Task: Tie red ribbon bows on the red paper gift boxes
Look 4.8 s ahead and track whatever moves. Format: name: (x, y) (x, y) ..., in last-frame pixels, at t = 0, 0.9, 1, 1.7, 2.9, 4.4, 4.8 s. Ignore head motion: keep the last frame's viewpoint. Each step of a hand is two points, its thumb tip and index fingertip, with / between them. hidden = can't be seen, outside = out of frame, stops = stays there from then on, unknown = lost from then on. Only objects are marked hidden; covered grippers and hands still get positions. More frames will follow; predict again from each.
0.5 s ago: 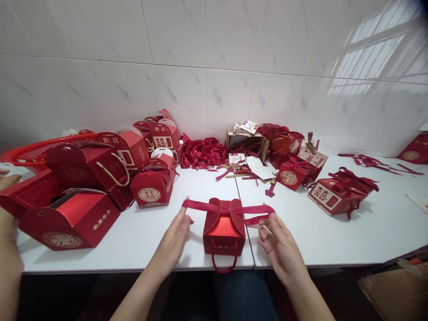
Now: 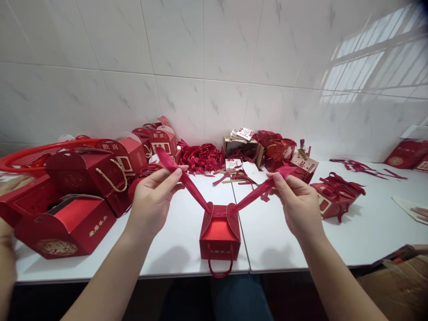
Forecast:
small red gift box with cord handles: (220, 234) (220, 234) (220, 234) (220, 234) (219, 233) (230, 244) (229, 244)
red satin ribbon: (221, 211) (223, 157) (223, 158) (215, 185) (220, 217) (226, 226) (229, 225)
left hand: (181, 170)/(182, 167) (217, 157)/(208, 138) (218, 160)/(203, 134) (211, 175)/(213, 160) (206, 218)/(201, 214) (218, 230)/(228, 223) (221, 232)/(237, 229)
right hand: (273, 176)/(269, 173) (220, 161)/(218, 173) (217, 170)/(214, 179) (230, 185)/(218, 189) (234, 214)/(230, 202) (224, 228)/(221, 236) (237, 234)/(239, 229)

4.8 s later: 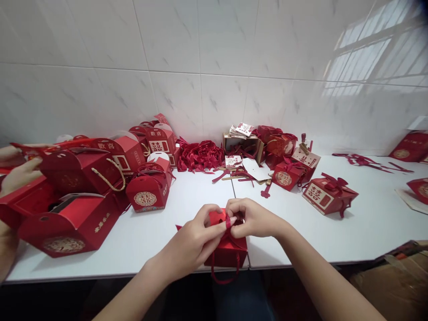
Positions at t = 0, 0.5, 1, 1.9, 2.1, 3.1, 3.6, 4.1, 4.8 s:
small red gift box with cord handles: (226, 243) (222, 236) (223, 237) (292, 201) (304, 195) stops
red satin ribbon: (228, 223) (221, 222) (223, 224) (296, 189) (310, 182) stops
small red gift box with cord handles: (148, 191) (148, 191) (148, 191) (151, 189) (151, 191) (183, 213) (203, 227) (213, 228) (216, 225)
red satin ribbon: hidden hidden hidden hidden hidden hidden (203, 166) (304, 152) (243, 205)
left hand: (217, 231)/(234, 227) (204, 220)/(202, 227) (199, 220)/(196, 225) (158, 192)/(135, 179) (163, 195)/(142, 185) unknown
right hand: (235, 232)/(236, 227) (244, 224)/(248, 222) (252, 225)/(252, 216) unknown

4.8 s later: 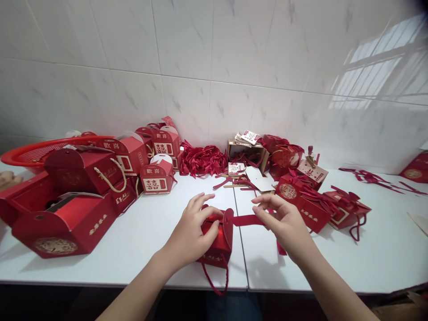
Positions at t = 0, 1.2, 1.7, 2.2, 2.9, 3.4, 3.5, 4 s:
red satin ribbon: (247, 220) (242, 220) (234, 216) (223, 227) (210, 240) (194, 217) (193, 218) (218, 224)
left hand: (214, 222)/(222, 220) (219, 218)/(224, 222) (210, 206)/(214, 198) (197, 219)/(193, 213) (194, 222)/(191, 214) (164, 225)/(161, 232) (147, 229)/(146, 230) (209, 218)/(202, 223)
right hand: (253, 206)/(253, 205) (243, 205)/(244, 203) (230, 196)/(229, 202) unknown

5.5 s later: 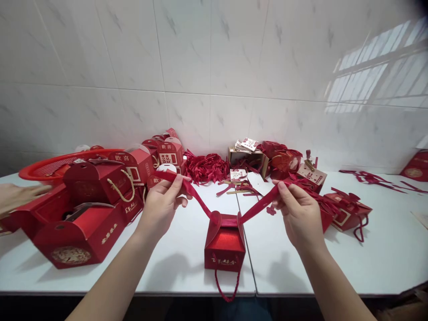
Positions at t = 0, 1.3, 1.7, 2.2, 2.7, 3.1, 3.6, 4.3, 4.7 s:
small red gift box with cord handles: (225, 243) (225, 243) (225, 243) (225, 243) (225, 243) (225, 243) (230, 247) (234, 255) (232, 265)
red satin ribbon: (226, 219) (243, 203) (230, 176) (230, 200) (228, 200) (224, 232) (227, 234) (232, 239) (229, 239)
left hand: (186, 176)/(190, 182) (216, 154)/(222, 160) (231, 177)/(206, 144) (220, 191)/(221, 175) (199, 199)/(201, 179) (162, 240)/(168, 235) (219, 233)/(210, 227) (222, 234)/(227, 252) (222, 245)/(233, 249)
right hand: (279, 185)/(273, 183) (270, 149)/(274, 150) (230, 184)/(227, 185) (239, 198)/(225, 202) (264, 203)/(253, 195) (287, 229)/(282, 223) (240, 227)/(241, 221) (247, 231)/(245, 240) (232, 246)/(234, 253)

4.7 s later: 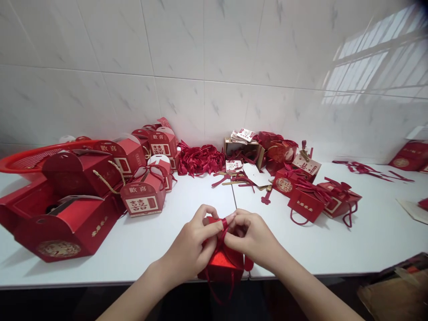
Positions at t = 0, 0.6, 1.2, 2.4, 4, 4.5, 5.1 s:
small red gift box with cord handles: (224, 254) (219, 250) (219, 252) (302, 211) stops
red satin ribbon: (223, 228) (220, 234) (220, 236) (310, 196) stops
pale red gift box with double-happiness print: (144, 195) (144, 195) (144, 195) (145, 193) hidden hidden (205, 231)
red satin ribbon: hidden hidden hidden hidden (199, 177) (212, 182) (281, 230)
left hand: (215, 235)/(226, 239) (197, 229)/(198, 235) (196, 229)/(194, 232) (159, 195)/(131, 185) unknown
right hand: (224, 236)/(226, 242) (246, 238)/(250, 239) (255, 243)/(260, 246) (270, 218)/(283, 194) (199, 184)/(200, 179) (202, 167)/(204, 166) (296, 174)/(287, 181)

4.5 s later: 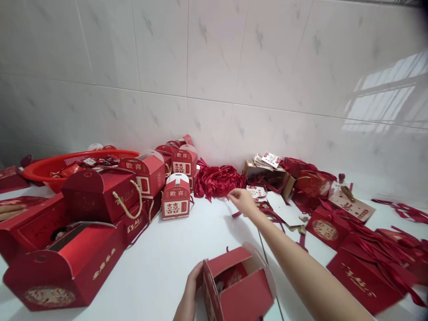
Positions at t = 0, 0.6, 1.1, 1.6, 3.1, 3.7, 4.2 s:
pale red gift box with double-happiness print: hidden (245, 304) (260, 308) (266, 313) (263, 309) stops
red satin ribbon: (237, 212) outside outside outside outside outside outside
right hand: (227, 193)/(228, 191) outside/(391, 255) (318, 305)/(316, 320) (307, 307)/outside (302, 311)/outside (297, 313)/outside (299, 318)/outside

